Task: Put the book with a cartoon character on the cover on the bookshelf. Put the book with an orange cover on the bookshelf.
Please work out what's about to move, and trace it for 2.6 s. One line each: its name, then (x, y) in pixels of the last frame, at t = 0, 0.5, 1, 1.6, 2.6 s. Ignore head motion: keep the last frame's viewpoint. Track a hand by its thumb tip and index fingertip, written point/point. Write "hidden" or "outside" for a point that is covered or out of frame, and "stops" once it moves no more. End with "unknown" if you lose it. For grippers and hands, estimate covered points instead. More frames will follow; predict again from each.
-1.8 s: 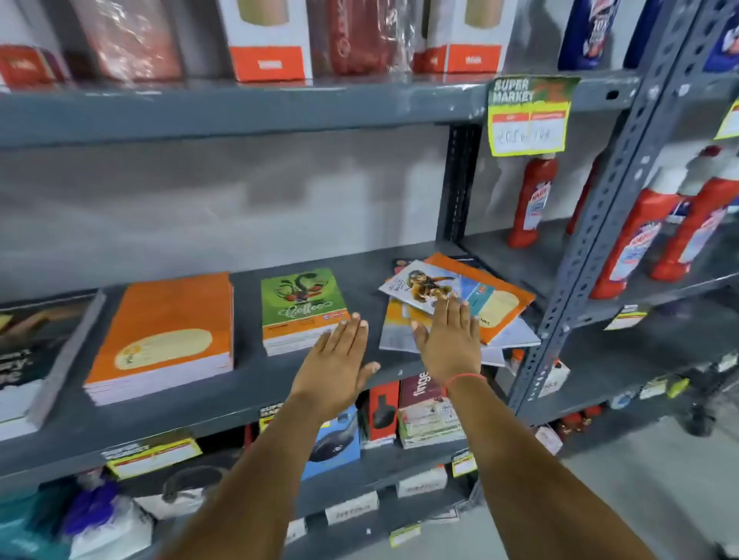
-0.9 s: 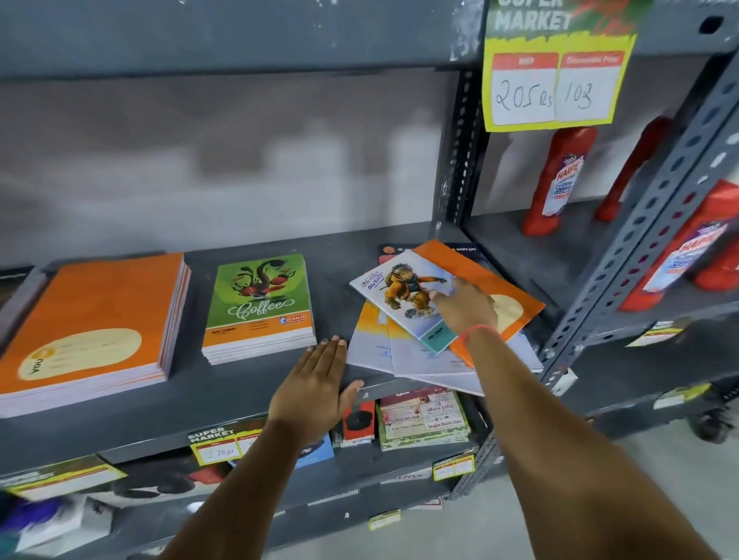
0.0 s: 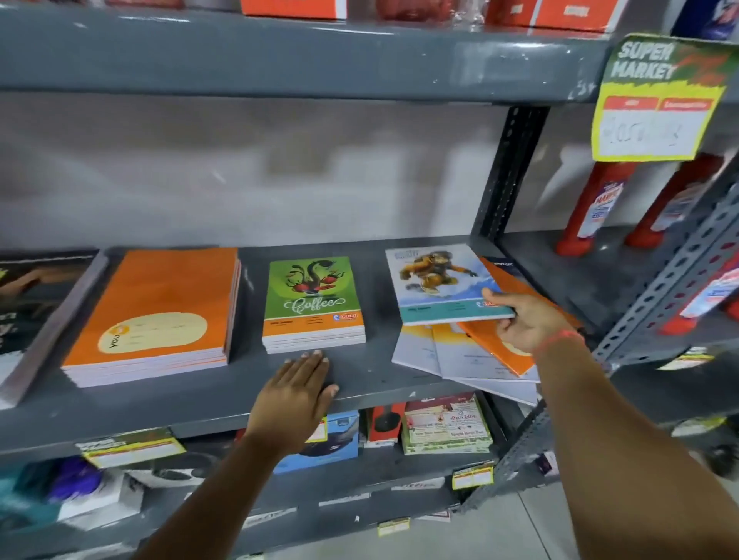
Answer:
small book with cartoon monkey cover: (445, 283) (298, 296) (292, 295) stops
orange notebook: (502, 333) (502, 333) (502, 333) (459, 322) (380, 278)
left hand: (333, 374)/(320, 386) (265, 379)/(262, 389) (275, 393)/(272, 395) (423, 339)/(434, 346) (316, 293)/(331, 283)
right hand: (480, 294)/(480, 297) (341, 308)/(359, 308) (369, 301)/(390, 304) (469, 320)/(470, 324) (414, 291)/(419, 282)

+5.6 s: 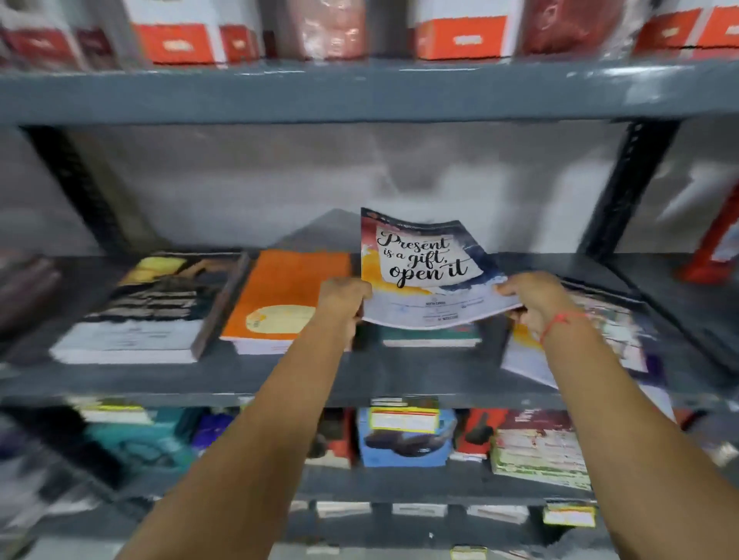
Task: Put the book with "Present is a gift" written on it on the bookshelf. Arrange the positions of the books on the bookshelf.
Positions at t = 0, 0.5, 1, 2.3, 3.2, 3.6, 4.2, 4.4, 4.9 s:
"Present is a gift" book: (430, 269) (172, 278) (183, 302) (170, 297) (170, 297) (170, 297) (170, 297) hidden hidden
"Present is a gift" book: (595, 337) hidden hidden (607, 335) (584, 304) (320, 279) (84, 295) (102, 301) (107, 301)
stack of large books with dark cover: (156, 304) (156, 304) (156, 304) (156, 304) (156, 304) (156, 304) (156, 304) (156, 304) (118, 359)
right hand: (496, 294)/(498, 283) (196, 301)/(194, 295) (179, 327)/(194, 327) (653, 374)/(660, 376) (630, 339)/(643, 340) (395, 289)/(404, 286) (183, 308)/(192, 315) (191, 315)/(204, 319) (167, 315)/(203, 301)

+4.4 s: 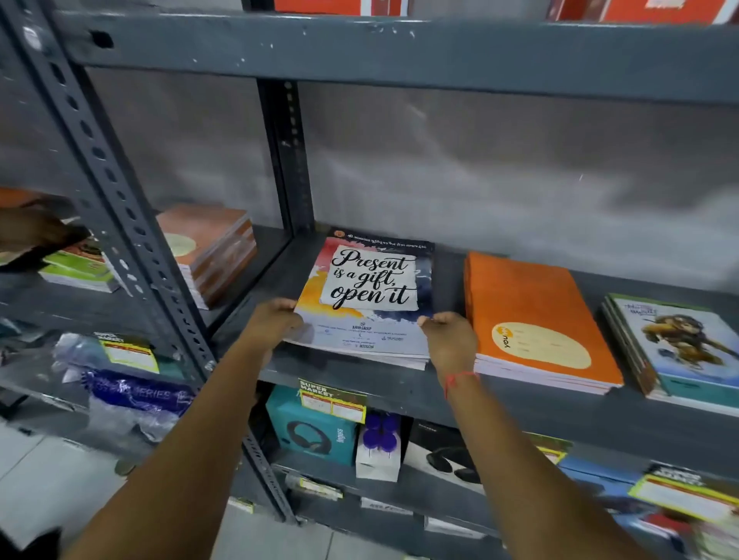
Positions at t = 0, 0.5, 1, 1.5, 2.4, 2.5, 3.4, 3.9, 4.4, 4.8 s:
stack of large books with dark cover: (369, 358) (359, 358) (358, 354) (356, 351) (359, 348) (358, 348) (357, 348) (346, 346) stops
left hand: (298, 325)/(307, 314) (315, 309)/(305, 284) (307, 341)/(301, 302) (295, 340)/(297, 310) (298, 334)/(293, 312) (298, 334)/(293, 313) (295, 327)/(291, 312) (451, 344)/(439, 317) (505, 347)/(481, 325) (500, 358)/(485, 337)
right hand: (425, 318)/(428, 324) (416, 318)/(435, 304) (396, 361)/(429, 316) (403, 360)/(428, 323) (409, 352)/(429, 322) (409, 352)/(429, 321) (414, 345)/(431, 321) (637, 358)/(646, 336) (606, 368)/(614, 343) (609, 378)/(612, 349)

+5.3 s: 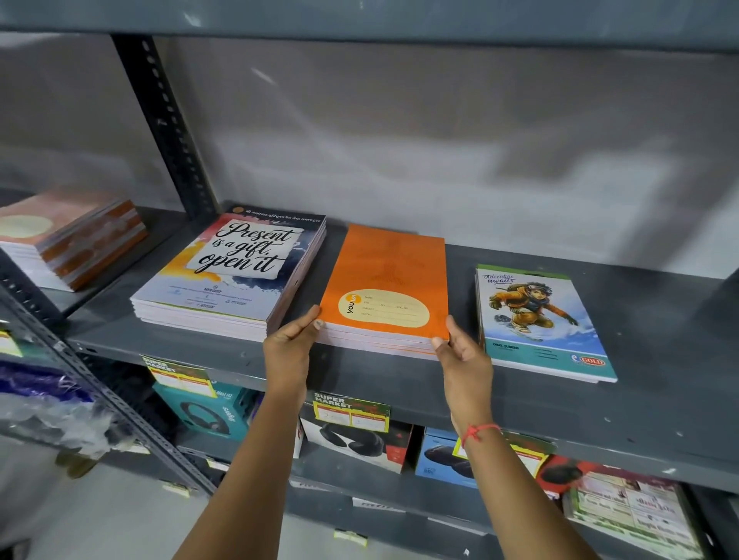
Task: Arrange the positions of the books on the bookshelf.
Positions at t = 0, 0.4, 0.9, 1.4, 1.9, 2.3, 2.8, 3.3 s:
small book with cartoon monkey cover: (538, 320) (538, 320) (538, 320) (538, 320) (524, 314) (523, 313) stops
stack of small books with green Coffee cover: (547, 372) (547, 372) (547, 372) (547, 372) (522, 365) stops
left hand: (322, 322)/(318, 309) (322, 321)/(317, 308) (316, 327)/(313, 307) (503, 348)/(477, 318) (497, 358)/(486, 325) (499, 352)/(488, 329) (491, 345)/(480, 330) (492, 348)/(481, 331)
right hand: (432, 337)/(446, 314) (432, 335)/(446, 315) (436, 338)/(447, 317) (627, 351)/(622, 342) (592, 378)/(600, 341) (594, 373)/(601, 343) (596, 369)/(602, 344) (597, 366)/(604, 344)

